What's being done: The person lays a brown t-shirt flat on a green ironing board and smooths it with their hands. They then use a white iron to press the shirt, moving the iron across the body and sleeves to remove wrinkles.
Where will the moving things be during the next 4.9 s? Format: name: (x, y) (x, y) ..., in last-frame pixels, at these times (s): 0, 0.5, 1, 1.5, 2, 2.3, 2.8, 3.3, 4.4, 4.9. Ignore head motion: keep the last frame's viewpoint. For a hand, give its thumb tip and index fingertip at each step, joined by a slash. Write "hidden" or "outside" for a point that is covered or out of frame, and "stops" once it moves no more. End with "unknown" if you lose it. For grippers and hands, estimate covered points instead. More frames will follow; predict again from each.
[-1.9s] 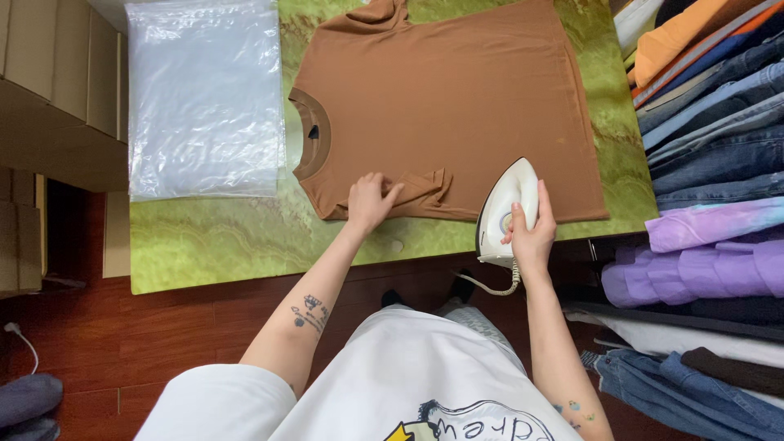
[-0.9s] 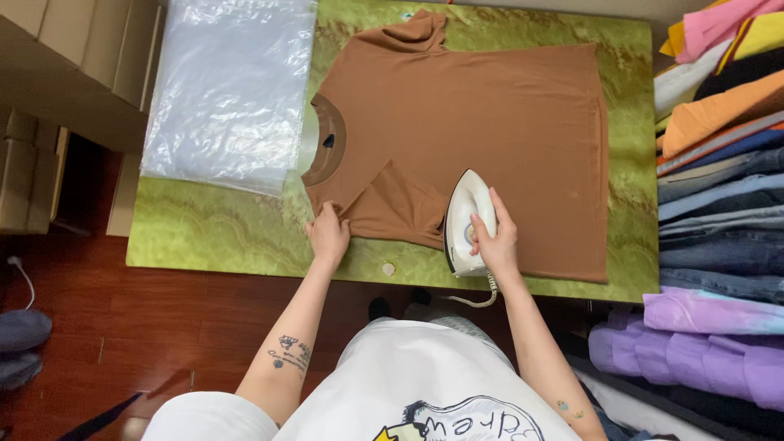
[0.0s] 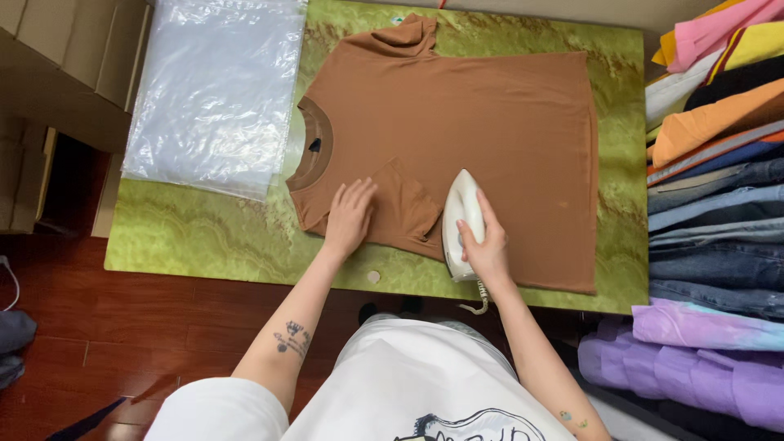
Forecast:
white iron: (464, 227) (378, 220) (456, 199) (357, 197) (400, 169) (373, 202) (450, 201) (364, 201) (375, 206) (457, 212)
left hand: (369, 207)/(376, 186) (346, 232)/(335, 205) (347, 231)/(333, 202) (341, 209)/(338, 180) (343, 207)/(337, 177) (356, 203)/(362, 177) (359, 202)/(362, 175) (340, 198)/(333, 171) (337, 199)/(331, 172) (333, 195)/(330, 173)
right hand: (460, 223)/(480, 191) (376, 214)/(381, 185) (440, 190)/(463, 162) (354, 188)/(369, 160) (395, 153)/(420, 131) (369, 191)/(389, 167) (457, 192)/(479, 173) (363, 197)/(374, 167) (374, 200)/(385, 173) (433, 210)/(461, 180)

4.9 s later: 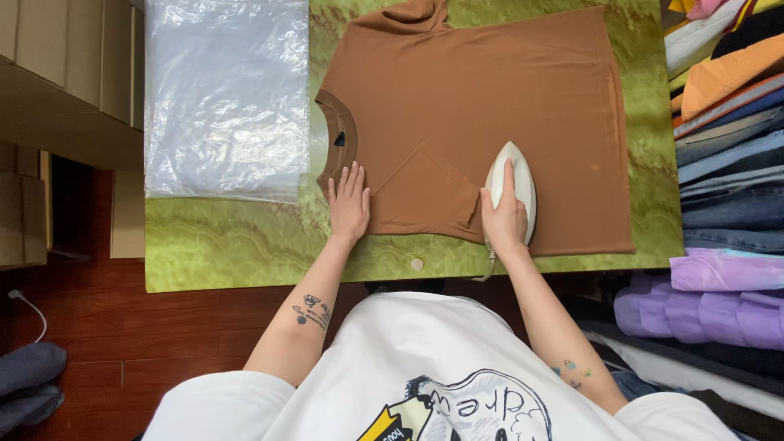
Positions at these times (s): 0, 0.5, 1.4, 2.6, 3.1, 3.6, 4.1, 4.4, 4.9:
white iron: (510, 194) (396, 209) (391, 208) (500, 192) (528, 196) (623, 202) (648, 202) (570, 213) (672, 202)
left hand: (368, 190)/(362, 167) (358, 200)/(343, 175) (357, 200)/(342, 174) (410, 200)/(408, 168) (481, 198)/(471, 175) (513, 208)/(493, 176) (512, 211)/(490, 176) (498, 204)/(487, 177) (500, 203)/(488, 176)
right hand: (484, 194)/(510, 161) (398, 207)/(402, 176) (395, 204)/(401, 176) (510, 185)/(524, 160) (525, 192)/(533, 163) (627, 196)/(637, 168) (639, 192)/(658, 161) (563, 203)/(571, 173) (682, 192)/(699, 167)

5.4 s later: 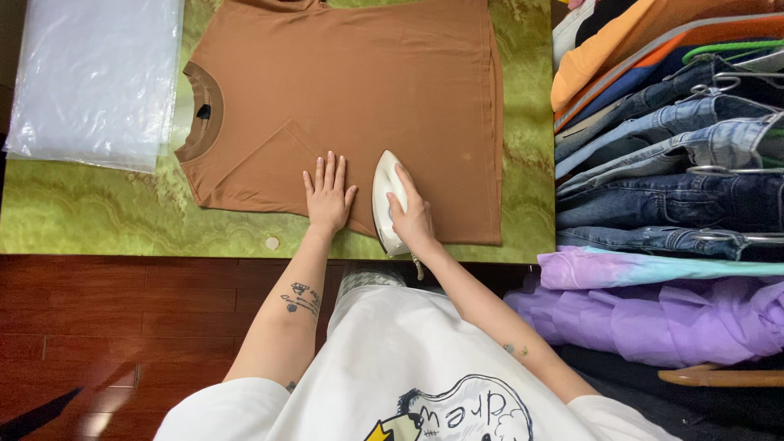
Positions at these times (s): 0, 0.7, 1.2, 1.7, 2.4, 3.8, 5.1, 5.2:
white iron: (393, 203) (521, 207) (396, 218) (487, 211) (427, 199) (365, 144) (354, 89) (347, 84)
brown t-shirt: (348, 118) (348, 118) (348, 118) (348, 118) (348, 118) (348, 118) (324, 74) (323, 77)
left hand: (356, 187)/(343, 159) (359, 188)/(346, 160) (357, 189)/(344, 160) (359, 189)/(346, 159) (369, 200)/(345, 161) (328, 167)/(325, 157) (261, 64)/(260, 49) (258, 63)/(256, 50)
right hand: (391, 193)/(396, 163) (527, 198)/(544, 173) (391, 211)/(398, 179) (495, 204)/(510, 178) (424, 192)/(436, 160) (365, 127)/(385, 115) (354, 77)/(379, 73) (345, 73)/(371, 67)

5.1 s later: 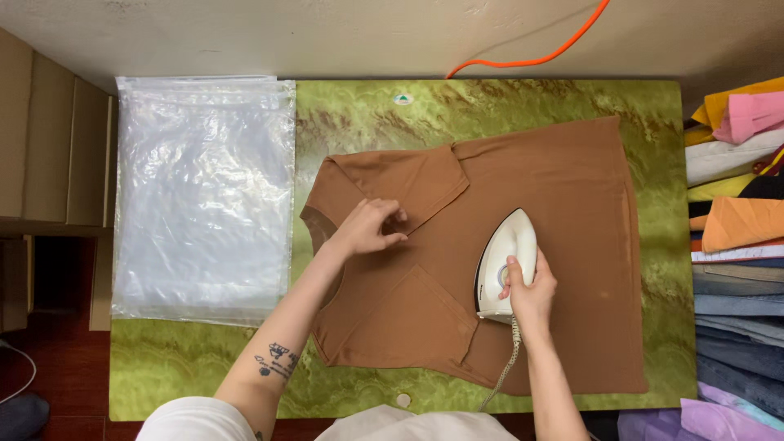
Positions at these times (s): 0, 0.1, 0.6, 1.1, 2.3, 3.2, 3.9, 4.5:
white iron: (507, 266) (502, 263) (387, 226) (461, 237) (423, 217) (477, 236) (384, 217) (394, 200)
left hand: (404, 240)/(400, 222) (397, 235)/(391, 219) (359, 192)/(345, 168) (361, 192)/(343, 166) (349, 174)/(350, 153) (366, 193)/(347, 170) (331, 170)/(350, 164) (344, 166)/(357, 162)
right hand: (513, 259)/(532, 245) (505, 257)/(526, 242) (383, 218)/(392, 185) (461, 236)/(474, 203) (425, 209)/(440, 176) (463, 231)/(481, 197) (380, 218)/(368, 192) (388, 210)/(378, 182)

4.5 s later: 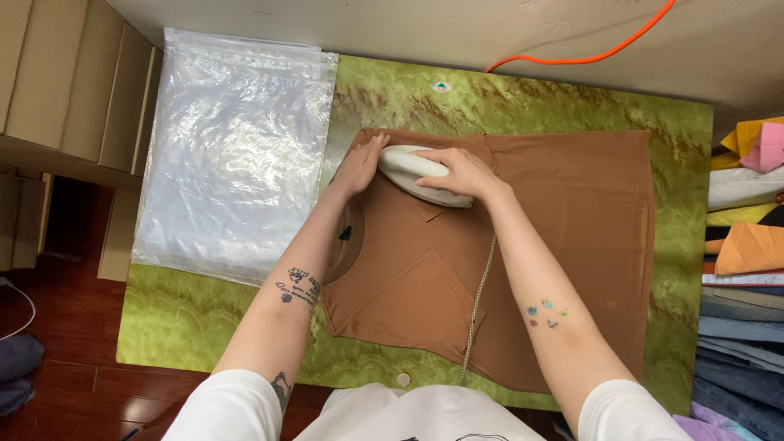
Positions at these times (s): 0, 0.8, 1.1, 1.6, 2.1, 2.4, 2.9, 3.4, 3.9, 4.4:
white iron: (425, 175) (464, 208) (502, 220) (565, 234) (576, 189) (654, 195) (594, 185) (651, 173) (611, 204) (625, 255)
left hand: (380, 136)/(391, 136) (422, 175)/(418, 152) (441, 200)/(425, 162) (438, 192)/(425, 159) (501, 182)/(492, 148) (505, 182)/(494, 148) (503, 181)/(494, 148) (503, 182)/(491, 148) (489, 183)/(485, 151) (484, 280)/(471, 246)
right hand: (418, 184)/(411, 156) (467, 206)/(475, 173) (506, 220)/(515, 188) (569, 229)/(584, 201) (578, 180)/(593, 154) (670, 186)/(691, 163) (599, 176)/(611, 149) (665, 159)/(681, 136) (615, 192)/(631, 168) (635, 247)/(654, 222)

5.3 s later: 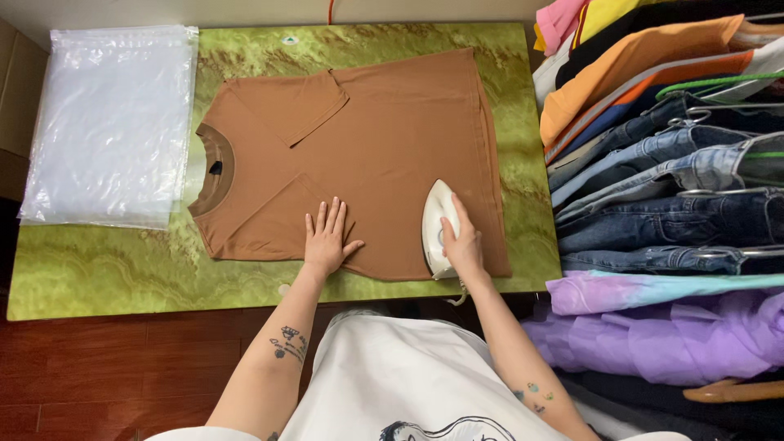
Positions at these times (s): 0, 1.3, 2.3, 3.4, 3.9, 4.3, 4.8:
white iron: (441, 229) (475, 224) (482, 162) (494, 111) (428, 73) (466, 71) (438, 61)
left hand: (363, 244)/(344, 205) (386, 241)/(372, 205) (412, 183)/(397, 151) (407, 120)/(400, 93) (394, 114)/(383, 89) (405, 118)/(392, 90) (398, 123)/(391, 93)
right hand: (442, 221)/(451, 196) (480, 218)/(497, 204) (485, 157)/(491, 134) (502, 103)/(517, 85) (427, 66)/(439, 43) (469, 60)/(481, 38) (438, 48)/(449, 28)

